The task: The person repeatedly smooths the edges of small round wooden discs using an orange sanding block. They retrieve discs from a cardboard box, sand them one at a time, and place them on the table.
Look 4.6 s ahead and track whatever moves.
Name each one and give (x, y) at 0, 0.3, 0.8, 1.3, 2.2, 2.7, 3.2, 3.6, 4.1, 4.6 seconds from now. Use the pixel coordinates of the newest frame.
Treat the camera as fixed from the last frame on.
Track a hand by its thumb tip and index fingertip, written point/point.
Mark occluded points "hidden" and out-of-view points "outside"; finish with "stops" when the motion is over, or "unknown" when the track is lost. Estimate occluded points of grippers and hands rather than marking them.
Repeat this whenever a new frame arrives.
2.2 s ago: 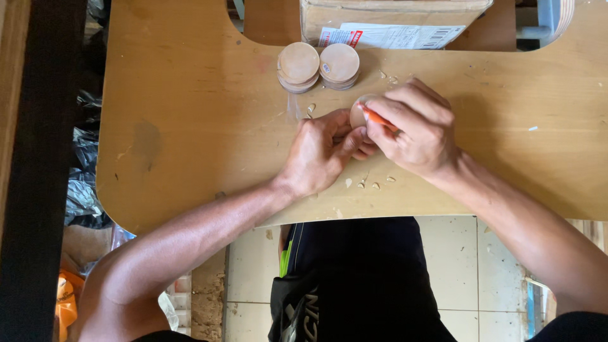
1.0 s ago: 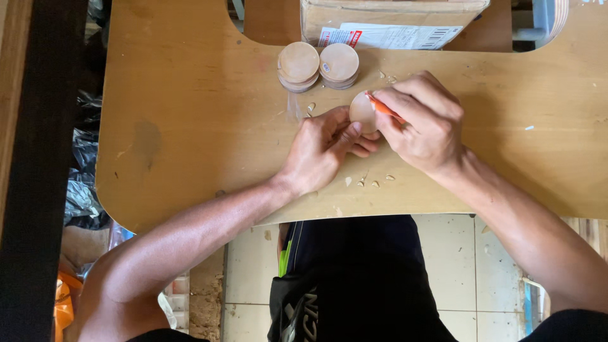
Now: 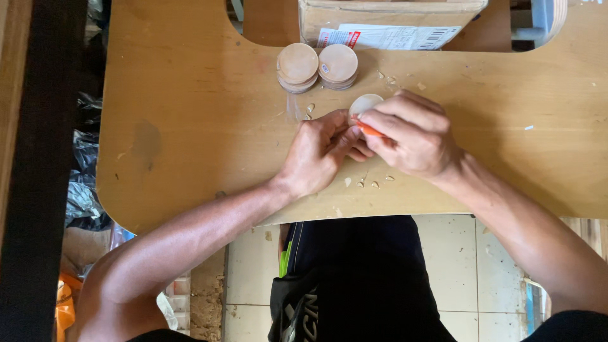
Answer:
orange sanding block: (369, 129) (378, 115) (367, 131) (383, 112) (377, 119) (384, 112) (384, 113) (387, 114) (385, 118) (377, 122)
right hand: (364, 119)/(359, 120) (371, 107)/(370, 104) (361, 121)/(358, 123) (377, 101)/(375, 99) (369, 109)/(366, 109) (376, 103)/(376, 103) (375, 104)/(374, 103) (381, 107)/(378, 104) (380, 110)/(377, 107) (373, 117)/(367, 115)

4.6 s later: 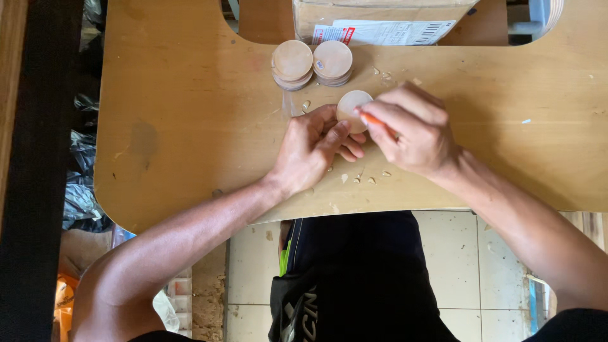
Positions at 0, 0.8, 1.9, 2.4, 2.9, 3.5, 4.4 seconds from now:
orange sanding block: (371, 119) (369, 126) (382, 109) (377, 105) (364, 118) (363, 121) (384, 113)
right hand: (367, 114)/(362, 111) (364, 117)/(362, 116) (375, 103)/(371, 102) (371, 97)/(369, 96) (360, 109)/(355, 112) (360, 111)/(356, 111) (376, 105)/(372, 103)

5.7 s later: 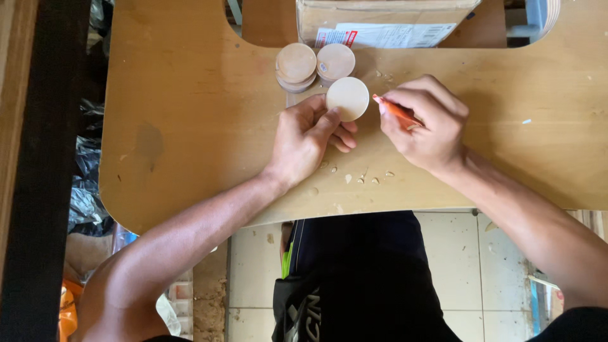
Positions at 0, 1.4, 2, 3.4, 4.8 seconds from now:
round wooden disc: (348, 99) (360, 107) (356, 109) (350, 103) (352, 112)
orange sanding block: (397, 111) (366, 125) (384, 112) (378, 126) (388, 117)
left hand: (338, 108)/(353, 117) (355, 129)/(362, 138) (348, 117)/(361, 128) (340, 113)/(354, 118) (339, 118)/(350, 124)
right hand: (384, 100)/(384, 99) (358, 116)/(355, 116) (375, 103)/(373, 103) (375, 115)/(368, 117) (378, 108)/(369, 109)

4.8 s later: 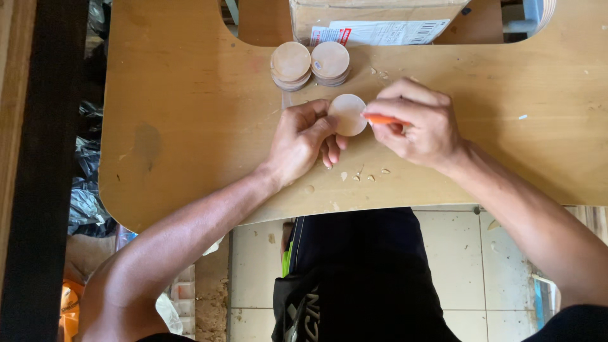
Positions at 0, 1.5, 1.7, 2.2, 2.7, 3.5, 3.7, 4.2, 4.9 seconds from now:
round wooden disc: (348, 115) (351, 128) (353, 127) (352, 128) (350, 126) (352, 131) (363, 95) (351, 101) (355, 116)
orange sanding block: (383, 119) (373, 130) (382, 120) (376, 126) (365, 145) (383, 114) (397, 86) (377, 117) (375, 107)
left hand: (336, 120)/(347, 127) (341, 108)/(343, 133) (340, 106)/(342, 134) (342, 107)/(343, 137) (340, 105)/(341, 135) (342, 104)/(346, 132) (359, 124)/(360, 123) (346, 108)/(350, 126) (353, 125)/(354, 146)
right hand: (373, 110)/(364, 111) (366, 121)/(355, 120) (365, 113)/(361, 111) (367, 120)/(358, 117) (358, 138)/(350, 139) (368, 120)/(367, 115) (382, 86)/(378, 86) (362, 116)/(365, 112) (366, 100)/(365, 99)

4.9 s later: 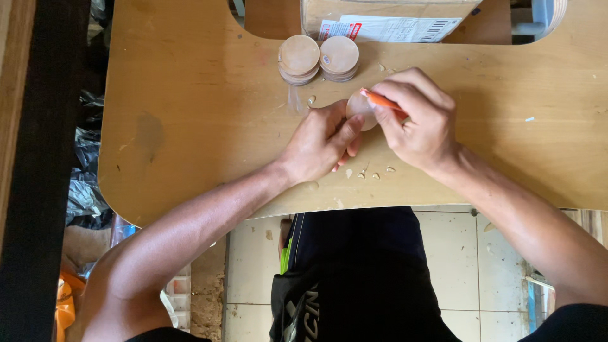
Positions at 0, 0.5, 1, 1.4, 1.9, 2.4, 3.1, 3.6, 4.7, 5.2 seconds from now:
orange sanding block: (383, 101) (368, 116) (382, 110) (374, 119) (377, 106) (398, 100) (384, 119) (384, 110) (382, 123) (375, 127)
left hand: (360, 119)/(359, 141) (358, 121)/(358, 142) (349, 113)/(350, 135) (351, 116)/(351, 138) (350, 118)/(349, 140) (351, 117)/(350, 139) (349, 115)/(347, 137) (347, 118)/(345, 140) (343, 109)/(344, 131) (351, 115)/(348, 139)
right hand: (373, 94)/(373, 92) (362, 106)/(357, 106) (377, 98)/(373, 98) (368, 111)/(364, 111) (369, 98)/(365, 99) (385, 89)/(383, 93) (376, 109)/(372, 113) (376, 103)/(372, 104) (375, 116)/(372, 115) (371, 114)/(369, 113)

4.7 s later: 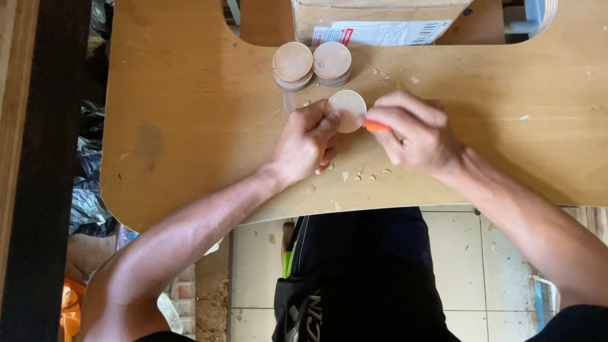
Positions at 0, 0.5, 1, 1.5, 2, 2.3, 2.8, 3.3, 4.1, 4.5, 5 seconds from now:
round wooden disc: (346, 111) (353, 117) (354, 115) (356, 118) (356, 119) (357, 117) (357, 119) (358, 113) (372, 66) stops
orange sanding block: (376, 125) (369, 130) (372, 119) (369, 122) (374, 113) (382, 112) (383, 122) (399, 110) (397, 68) (413, 69) (405, 74)
left hand: (337, 113)/(339, 134) (345, 119)/(343, 142) (346, 118)/(343, 143) (351, 123)/(348, 142) (350, 120)/(346, 140) (348, 121)/(346, 144) (346, 122)/(347, 145) (348, 113)/(349, 134) (312, 70)/(322, 86) (286, 36)/(294, 50) unknown
right hand: (369, 119)/(366, 119) (365, 118)/(362, 116) (366, 112)/(361, 113) (359, 115)/(358, 111) (363, 106)/(361, 103) (376, 104)/(373, 100) (369, 111)/(365, 112) (373, 126)/(392, 82) (365, 93)/(382, 49) (379, 92)/(396, 57) (378, 88)/(390, 61)

